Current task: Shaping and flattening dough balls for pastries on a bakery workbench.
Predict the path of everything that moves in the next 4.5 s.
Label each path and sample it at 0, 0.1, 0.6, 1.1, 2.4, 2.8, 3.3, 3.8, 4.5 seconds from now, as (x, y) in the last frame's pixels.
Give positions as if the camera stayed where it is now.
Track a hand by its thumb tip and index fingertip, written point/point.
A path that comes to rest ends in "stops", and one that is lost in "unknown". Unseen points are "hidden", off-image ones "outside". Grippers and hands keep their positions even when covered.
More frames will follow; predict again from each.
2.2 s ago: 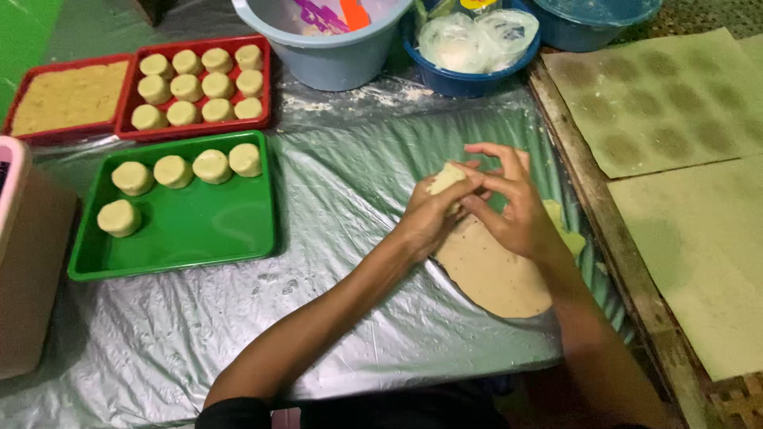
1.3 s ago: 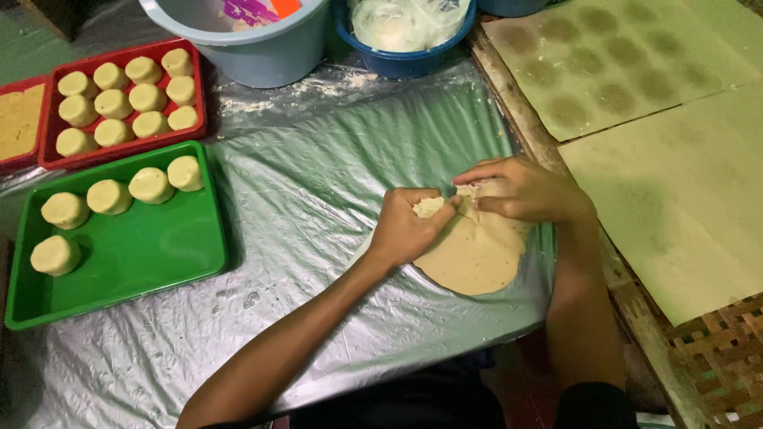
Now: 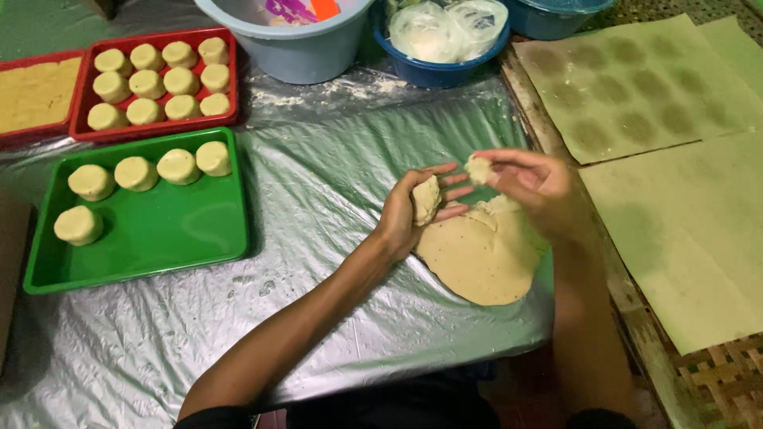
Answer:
pale yellow dough ball: (426, 199) (427, 196) (405, 182) (427, 201) (348, 220) (354, 215) (347, 214) (349, 218) hidden
left hand: (430, 172)/(455, 165) (428, 160)/(456, 166) (442, 166)/(433, 198) (432, 172)/(429, 216) (372, 223)/(365, 230) (383, 224)/(364, 234) (357, 207)/(362, 218) (344, 205)/(361, 218) (250, 165)/(347, 169)
right hand: (484, 184)/(480, 157) (459, 199)/(453, 163) (458, 193)/(457, 179) (461, 201)/(479, 222) (354, 218)/(342, 208) (360, 200)/(356, 189) (446, 221)/(435, 207) (447, 216)/(448, 211) (309, 192)/(303, 193)

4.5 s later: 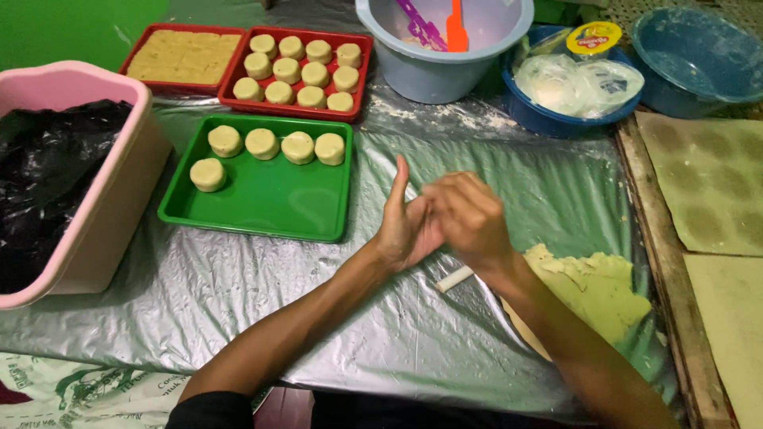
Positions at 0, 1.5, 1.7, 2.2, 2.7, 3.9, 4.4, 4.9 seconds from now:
pale yellow dough ball: hidden (413, 200) (414, 200) (416, 206) (417, 199) (429, 198) (409, 196) (408, 184)
left hand: (395, 155)/(475, 181) (424, 206)/(422, 213) (423, 203)/(422, 211) (428, 206)/(423, 216) (436, 207)/(425, 212) (451, 209)/(447, 187) (436, 186)/(435, 204) (374, 144)/(438, 157)
right hand: (434, 192)/(426, 192) (412, 206)/(415, 194) (414, 207)/(413, 195) (417, 201)/(412, 197) (438, 187)/(431, 179) (541, 269)/(536, 262) (523, 256)/(522, 237) (389, 204)/(403, 164)

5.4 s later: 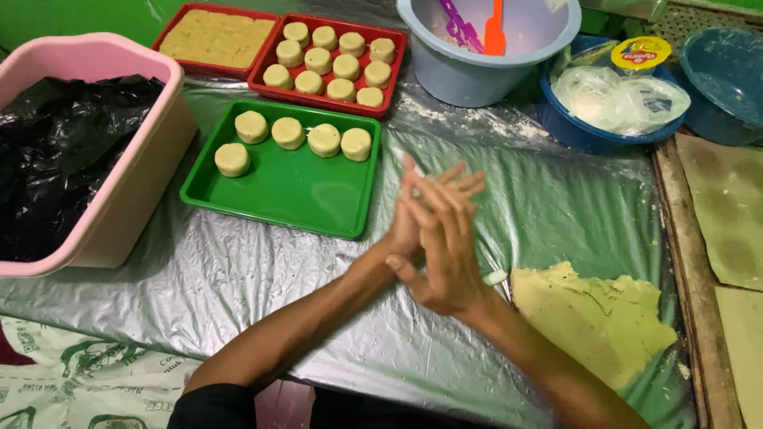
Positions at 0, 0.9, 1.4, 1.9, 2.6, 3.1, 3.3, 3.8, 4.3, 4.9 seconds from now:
pale yellow dough ball: (444, 198) (455, 223) (483, 229) (473, 212) (460, 196) (463, 218) (462, 217) (462, 205) (462, 219) (466, 215)
left hand: (395, 155)/(461, 163) (462, 242)/(448, 121) (498, 302)/(482, 159) (499, 215)/(485, 224) (473, 210)/(447, 158) (468, 203)/(441, 160) (471, 211)/(442, 160) (473, 219)/(443, 153) (473, 217)/(450, 162) (474, 216)/(450, 160)
right hand: (386, 254)/(401, 192) (474, 206)/(466, 153) (513, 176)/(486, 137) (540, 177)/(505, 125) (450, 211)/(468, 174) (436, 225)/(443, 187) (434, 231)/(434, 187) (446, 218)/(447, 172) (435, 220)/(439, 195) (442, 225)/(440, 197)

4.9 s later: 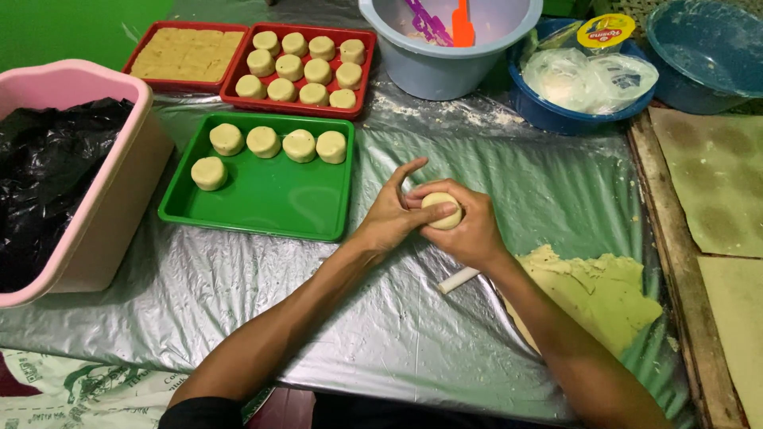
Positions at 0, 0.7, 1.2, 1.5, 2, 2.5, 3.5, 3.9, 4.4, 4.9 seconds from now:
pale yellow dough ball: (441, 211) (443, 210) (428, 202) (424, 195) (417, 201) (413, 202) (415, 206) (414, 204) (433, 196) (432, 209)
left hand: (448, 211)/(423, 159) (450, 206)/(429, 171) (432, 186)/(428, 171) (457, 205)/(443, 176) (451, 224)/(437, 208) (444, 224)/(438, 210) (443, 228)/(437, 208) (444, 226)/(434, 204) (437, 191)/(443, 190) (445, 208)/(448, 206)
right hand: (417, 223)/(412, 196) (415, 221)/(414, 201) (408, 221)/(413, 181) (413, 212)/(417, 177) (425, 214)/(413, 184) (420, 217)/(403, 186) (419, 211)/(401, 191) (426, 210)/(404, 182) (432, 194)/(428, 176) (410, 219)/(412, 177)

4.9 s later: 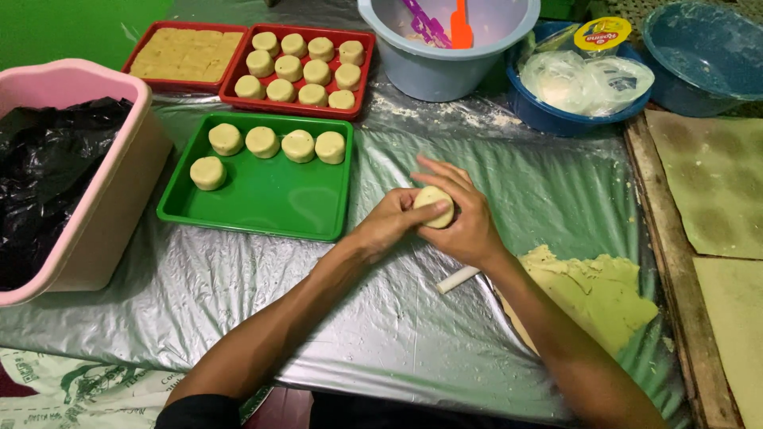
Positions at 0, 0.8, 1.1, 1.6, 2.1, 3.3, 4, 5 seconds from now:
pale yellow dough ball: (433, 207) (440, 214) (433, 217) (437, 212) (441, 214) (417, 202) hidden (410, 203)
left hand: (445, 207)/(448, 205) (440, 204)/(421, 168) (448, 215)/(428, 166) (449, 225)/(430, 168) (450, 234)/(434, 164) (452, 228)/(439, 203) (435, 236)/(436, 218) (441, 224)/(431, 206)
right hand: (410, 218)/(413, 175) (411, 226)/(420, 198) (411, 227)/(411, 200) (415, 220)/(414, 200) (415, 219)/(414, 202) (434, 208)/(413, 183) (412, 219)/(393, 202) (429, 217)/(401, 186)

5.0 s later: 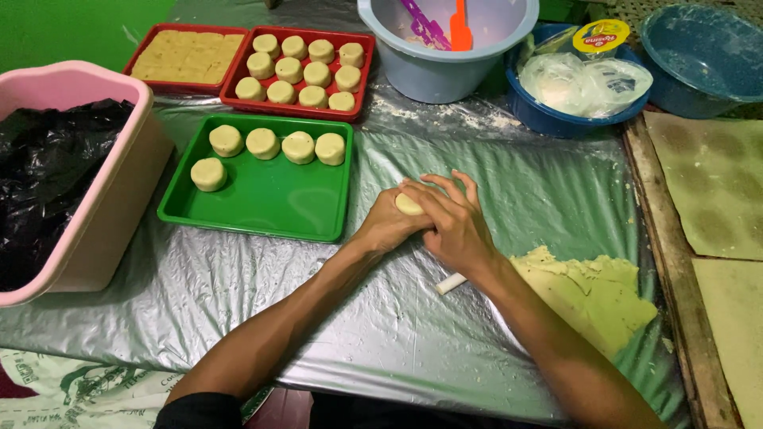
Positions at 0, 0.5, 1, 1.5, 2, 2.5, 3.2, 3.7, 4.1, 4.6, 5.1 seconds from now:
pale yellow dough ball: (410, 204) (413, 203) (419, 201) (431, 217) (433, 212) (424, 196) (413, 202) (412, 203) (413, 205) (410, 200) (420, 205)
left hand: (441, 224)/(431, 207) (441, 222)/(432, 203) (430, 191)/(417, 164) (449, 211)/(430, 171) (448, 224)/(431, 175) (435, 199)/(430, 173) (446, 227)/(438, 203) (443, 225)/(438, 209) (441, 225)/(437, 209) (438, 218)/(432, 199) (435, 201)/(421, 178)
right hand: (429, 218)/(400, 187) (423, 226)/(409, 174) (411, 218)/(411, 180) (409, 222)/(412, 201) (419, 221)/(412, 198) (415, 221)/(419, 176) (426, 214)/(411, 189) (424, 214)/(408, 185) (426, 219)/(411, 180) (410, 234)/(414, 174) (414, 215)/(421, 188)

